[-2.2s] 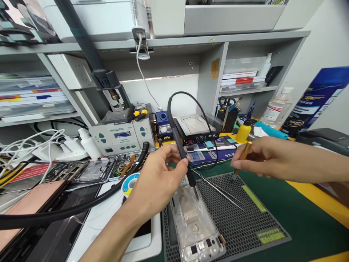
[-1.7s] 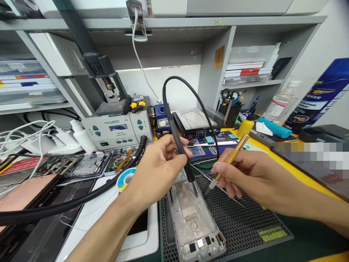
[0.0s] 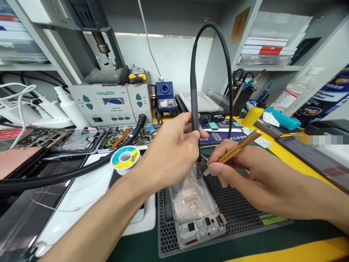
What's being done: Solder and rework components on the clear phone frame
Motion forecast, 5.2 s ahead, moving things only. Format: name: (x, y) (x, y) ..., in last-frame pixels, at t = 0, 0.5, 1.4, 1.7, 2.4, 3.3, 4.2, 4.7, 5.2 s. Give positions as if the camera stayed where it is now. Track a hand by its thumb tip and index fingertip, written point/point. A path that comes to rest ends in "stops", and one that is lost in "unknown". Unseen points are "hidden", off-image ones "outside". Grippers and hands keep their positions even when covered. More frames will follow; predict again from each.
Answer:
left hand: (202, 133)/(210, 132) (199, 136)/(215, 129) (201, 135)/(216, 128) (201, 136)/(216, 129) (204, 135)/(217, 127) (202, 136)/(216, 123) (203, 133)/(217, 129) (203, 133)/(216, 131) (203, 133)/(215, 132)
right hand: (210, 165)/(217, 177) (211, 166)/(216, 178) (211, 169)/(210, 178) (208, 171)/(207, 179) (209, 170)/(207, 177) (209, 170)/(206, 179) (210, 171)/(208, 181) (207, 171)/(205, 180) (207, 169)/(204, 176)

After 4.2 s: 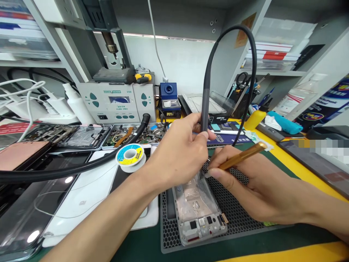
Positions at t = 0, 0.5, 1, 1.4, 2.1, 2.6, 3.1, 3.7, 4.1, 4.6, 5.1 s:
gold-handled precision knife: (238, 159) (238, 158) (238, 157) (244, 152) (237, 160) (241, 160) (243, 161) (236, 163) (242, 163) (242, 166) (239, 165)
left hand: (208, 133)/(221, 130) (207, 133)/(221, 131) (208, 133)/(220, 132) (214, 133)/(224, 127) (217, 136)/(219, 121) (214, 131)/(220, 129) (214, 131)/(213, 129) (212, 130)/(211, 128) stops
right hand: (213, 170)/(211, 180) (211, 170)/(208, 179) (211, 169)/(207, 176) (218, 166)/(218, 175) (210, 173)/(209, 179) (211, 171)/(208, 178) (213, 174)/(210, 180) (213, 176)/(211, 182) (212, 175)/(209, 181) (212, 175)/(210, 180) (212, 177)/(211, 184)

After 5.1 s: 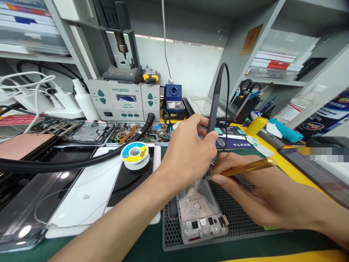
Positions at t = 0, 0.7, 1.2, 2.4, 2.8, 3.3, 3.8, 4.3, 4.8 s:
gold-handled precision knife: (243, 169) (242, 164) (243, 161) (243, 168) (247, 163) (248, 164) (246, 163) stops

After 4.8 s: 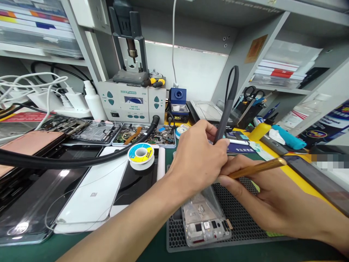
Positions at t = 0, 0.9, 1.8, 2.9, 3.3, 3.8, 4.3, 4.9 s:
gold-handled precision knife: (251, 170) (244, 171) (245, 164) (241, 163) (239, 162) (237, 161) (238, 161) (241, 163)
right hand: (223, 178)/(221, 188) (217, 181)/(221, 191) (220, 173)/(218, 182) (219, 174)/(217, 183) (216, 171)/(216, 181) (217, 172)/(220, 182) stops

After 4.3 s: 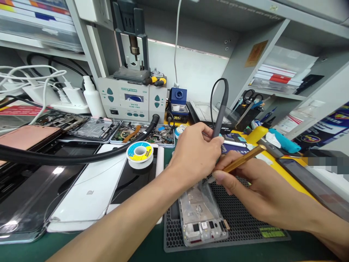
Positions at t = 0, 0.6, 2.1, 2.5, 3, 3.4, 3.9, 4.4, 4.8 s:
left hand: (223, 139)/(219, 142) (223, 139)/(219, 142) (219, 139)/(221, 148) stops
right hand: (216, 173)/(217, 183) (217, 174)/(219, 182) (218, 170)/(226, 185) (217, 171)/(222, 184) (214, 174)/(216, 183) (219, 171)/(224, 185) stops

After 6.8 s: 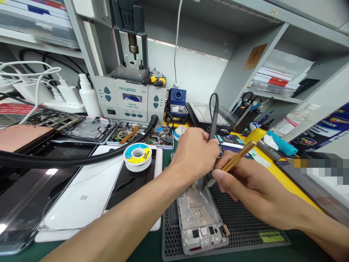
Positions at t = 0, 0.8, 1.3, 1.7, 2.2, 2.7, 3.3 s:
gold-handled precision knife: (232, 164) (239, 162) (255, 158) (249, 165) (244, 172) (243, 173) (246, 180)
left hand: (215, 143)/(217, 150) (220, 144)/(219, 146) (225, 146)/(221, 152) (216, 145)/(220, 149) (217, 145)/(219, 150) stops
right hand: (215, 171)/(223, 188) (219, 167)/(228, 182) (232, 163)/(237, 181) (228, 170)/(233, 189) (225, 179)/(225, 191) (222, 179)/(222, 190) (223, 188)/(223, 200)

